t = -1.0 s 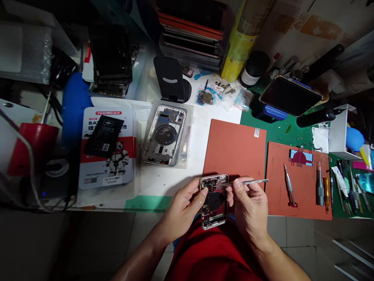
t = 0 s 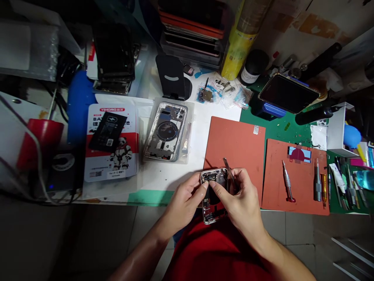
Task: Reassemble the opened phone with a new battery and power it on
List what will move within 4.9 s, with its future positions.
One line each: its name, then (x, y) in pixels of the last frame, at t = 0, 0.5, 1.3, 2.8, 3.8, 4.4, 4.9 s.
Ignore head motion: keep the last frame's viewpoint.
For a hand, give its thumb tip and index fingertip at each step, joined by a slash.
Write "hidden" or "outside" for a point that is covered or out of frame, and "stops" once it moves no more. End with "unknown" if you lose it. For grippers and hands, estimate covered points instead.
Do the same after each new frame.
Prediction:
metal tweezers: (230, 175) (230, 174) (256, 177) (242, 180) (271, 182) (232, 176) (232, 175)
left hand: (211, 181)/(218, 178) (210, 181)/(217, 178) (210, 181)/(217, 174) (211, 181)/(218, 170) (212, 180)/(218, 172) stops
right hand: (214, 181)/(225, 181) (213, 180)/(224, 182) (246, 179)/(242, 178) (237, 176)/(234, 180) (261, 179)/(252, 187) (216, 181)/(220, 176) (216, 181)/(220, 178)

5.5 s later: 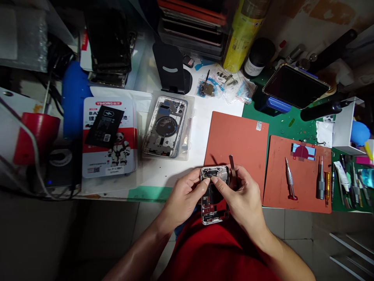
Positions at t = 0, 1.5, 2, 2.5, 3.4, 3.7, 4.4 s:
right hand: (216, 177)/(221, 174) (216, 178)/(220, 173) (221, 177)/(220, 171) (218, 173)/(220, 170) (222, 175)/(223, 172) stops

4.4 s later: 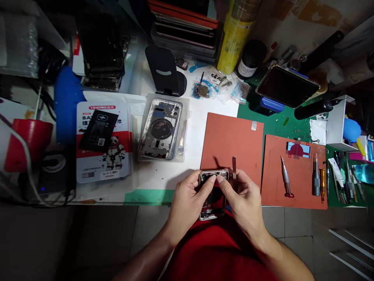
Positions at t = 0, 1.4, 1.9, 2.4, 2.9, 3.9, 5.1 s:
left hand: (216, 176)/(216, 176) (214, 177)/(217, 177) (213, 176)/(218, 170) stops

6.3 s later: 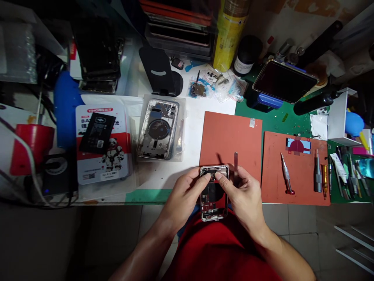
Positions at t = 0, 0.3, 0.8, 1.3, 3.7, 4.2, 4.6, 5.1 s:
opened phone chassis with circuit board: (214, 193) (214, 195) (212, 195) (212, 195) (218, 173) (216, 176) stops
metal tweezers: (236, 170) (234, 169) (233, 170) (232, 170) (267, 170) stops
black phone battery: (98, 133) (98, 133) (98, 133) (98, 133) (98, 133) (98, 133) (97, 134) (95, 146)
left hand: (212, 174)/(218, 168) (212, 178)/(219, 167) (211, 178)/(217, 169) (209, 175)/(217, 168) (225, 188)/(212, 163) (128, 171)/(117, 160) (105, 145)/(71, 133) (108, 161)/(70, 143)

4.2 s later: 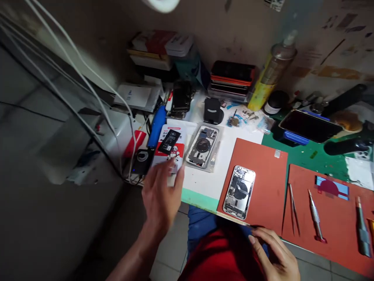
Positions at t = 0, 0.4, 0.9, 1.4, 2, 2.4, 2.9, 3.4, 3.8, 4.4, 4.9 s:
opened phone chassis with circuit board: (240, 192) (240, 192) (240, 192) (240, 188) (239, 188) (240, 190) (254, 196) stops
black phone battery: (169, 141) (169, 142) (171, 149) (258, 216) (270, 219) (265, 217) (261, 207) (254, 201) stops
left hand: (182, 169)/(178, 160) (172, 149)/(158, 139) (176, 159)/(162, 145) (252, 233)/(239, 199) (240, 202)/(240, 181) (237, 202)/(235, 181) (241, 211)/(244, 191) (240, 211)/(245, 203) stops

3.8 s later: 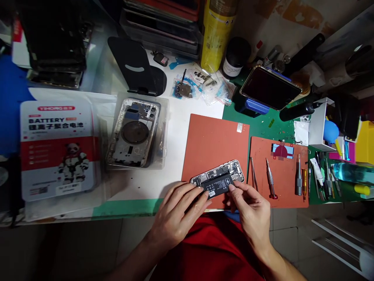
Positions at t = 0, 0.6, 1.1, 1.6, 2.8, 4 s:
left hand: (205, 201)/(209, 195) (204, 199)/(209, 193) (203, 200)/(209, 192) (204, 201)/(207, 191) (206, 202)/(209, 191) (205, 196)/(208, 184)
right hand: (231, 186)/(231, 184) (230, 187)/(232, 184) (231, 186)/(233, 181) (221, 187)/(211, 177) (234, 197)/(231, 193) (234, 201)/(233, 185)

